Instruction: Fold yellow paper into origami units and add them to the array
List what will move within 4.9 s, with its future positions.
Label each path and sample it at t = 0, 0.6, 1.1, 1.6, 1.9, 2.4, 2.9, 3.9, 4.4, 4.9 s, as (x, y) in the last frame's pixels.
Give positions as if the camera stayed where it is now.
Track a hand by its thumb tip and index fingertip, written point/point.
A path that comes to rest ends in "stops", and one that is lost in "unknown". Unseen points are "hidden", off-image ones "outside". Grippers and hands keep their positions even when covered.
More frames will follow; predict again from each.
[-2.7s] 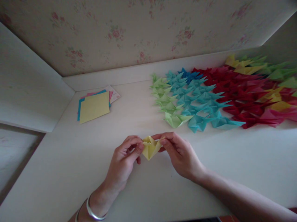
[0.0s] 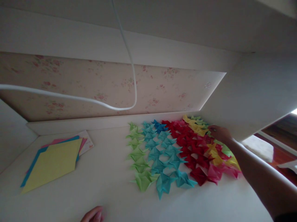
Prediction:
yellow square paper sheet: (55, 163) (55, 163) (55, 163) (48, 159) (42, 155) outside outside outside outside outside

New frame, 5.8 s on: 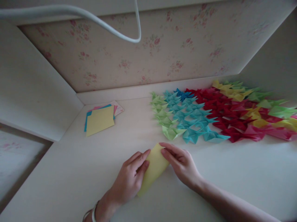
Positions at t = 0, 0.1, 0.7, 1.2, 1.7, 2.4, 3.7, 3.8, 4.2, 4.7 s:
yellow square paper sheet: (155, 166) (155, 168) (157, 174) (150, 166) (149, 163) (155, 171) (151, 164) (151, 163) (147, 158) (148, 150)
left hand: (148, 163)/(154, 151) (149, 164)/(155, 152) (151, 166)/(158, 156) (144, 157)/(149, 148) (142, 154)/(146, 146) (150, 161)/(149, 164) (144, 156)/(143, 158) (143, 155)/(142, 157) (140, 152)/(139, 154) (145, 155)/(143, 148)
right hand: (162, 150)/(157, 146) (161, 150)/(157, 147) (162, 151)/(159, 156) (161, 148)/(160, 147) (161, 148)/(159, 144) (167, 141)/(160, 144) (155, 160)/(155, 172) (154, 162)/(154, 174) (151, 172)/(154, 181) (152, 174)/(153, 188)

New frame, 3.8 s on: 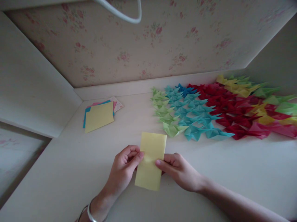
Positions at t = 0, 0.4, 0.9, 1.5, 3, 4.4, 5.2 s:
yellow square paper sheet: (151, 161) (148, 156) (149, 147) (153, 153) (152, 146) (160, 140) (164, 162)
left hand: (144, 153)/(143, 155) (140, 149)/(139, 151) (146, 153)/(143, 145) (152, 161)/(151, 152) (155, 164)/(151, 160) (152, 159)/(152, 157) (149, 156)/(147, 164)
right hand: (155, 160)/(155, 172) (152, 171)/(154, 179) (152, 172)/(154, 186) (157, 160)/(167, 182) (154, 172)/(163, 187) (169, 142)/(168, 140) (168, 160)/(155, 152)

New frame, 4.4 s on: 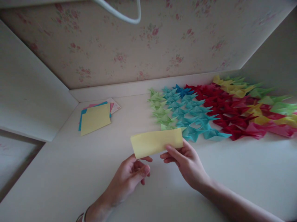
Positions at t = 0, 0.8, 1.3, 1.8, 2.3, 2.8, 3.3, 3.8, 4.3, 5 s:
yellow square paper sheet: (157, 142) (161, 165) (162, 166) (153, 162) (158, 154) (150, 160) (150, 164) (149, 151) (148, 154) (152, 164)
left hand: (149, 163)/(150, 160) (146, 159)/(145, 168) (142, 154)/(142, 150) (156, 171)/(155, 156) (140, 154)/(142, 148) (142, 154)/(143, 147) (143, 155)/(145, 151) (136, 157)/(135, 142) (148, 167)/(150, 176) (144, 160)/(144, 159)
right hand: (167, 145)/(165, 142) (166, 163)/(152, 155) (163, 154)/(150, 153) (154, 163)/(151, 142) (171, 143)/(158, 135) (161, 153)/(156, 136) (160, 155)/(157, 146) (159, 160)/(157, 166) (159, 158)/(157, 166) (159, 157)/(158, 161)

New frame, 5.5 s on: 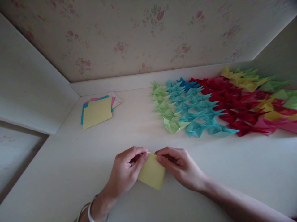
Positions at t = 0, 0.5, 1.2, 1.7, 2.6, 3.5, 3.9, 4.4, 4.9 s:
yellow square paper sheet: (152, 171) (152, 166) (153, 164) (148, 157) (156, 185) (149, 163) (159, 163) (159, 165) (162, 169)
left hand: (147, 155)/(149, 153) (144, 152)/(145, 152) (141, 152)/(142, 152) (136, 147)/(136, 147) (154, 164)/(154, 173) (140, 148)/(143, 148) (144, 155)/(149, 148) (143, 155)/(147, 147) (147, 159)/(151, 156)
right hand: (158, 157)/(154, 160) (159, 151)/(158, 154) (158, 148)/(158, 160) (155, 157)/(158, 169) (156, 169)/(161, 177) (159, 152)/(161, 169) (163, 148)/(167, 159) (163, 149)/(165, 157) (161, 150)/(163, 160)

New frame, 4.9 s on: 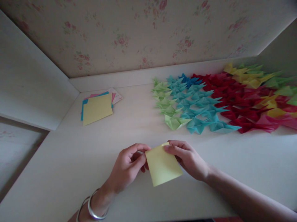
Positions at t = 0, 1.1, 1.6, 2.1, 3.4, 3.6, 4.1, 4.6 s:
yellow square paper sheet: (163, 165) (149, 144) (146, 142) (148, 137) (149, 137) (148, 137) (150, 134) (149, 134)
left hand: (148, 155)/(152, 152) (146, 147)/(148, 156) (149, 147)/(152, 153) (147, 147)/(145, 150) (150, 152)/(148, 146) (149, 152)/(147, 146) (147, 146)/(133, 131) (148, 146)/(141, 135)
right hand: (162, 146)/(164, 156) (162, 161)/(159, 162) (162, 155)/(161, 155) (164, 143)/(162, 145) (163, 141)/(167, 143) (164, 141)/(167, 142) (162, 142)/(165, 139) (161, 142)/(162, 139)

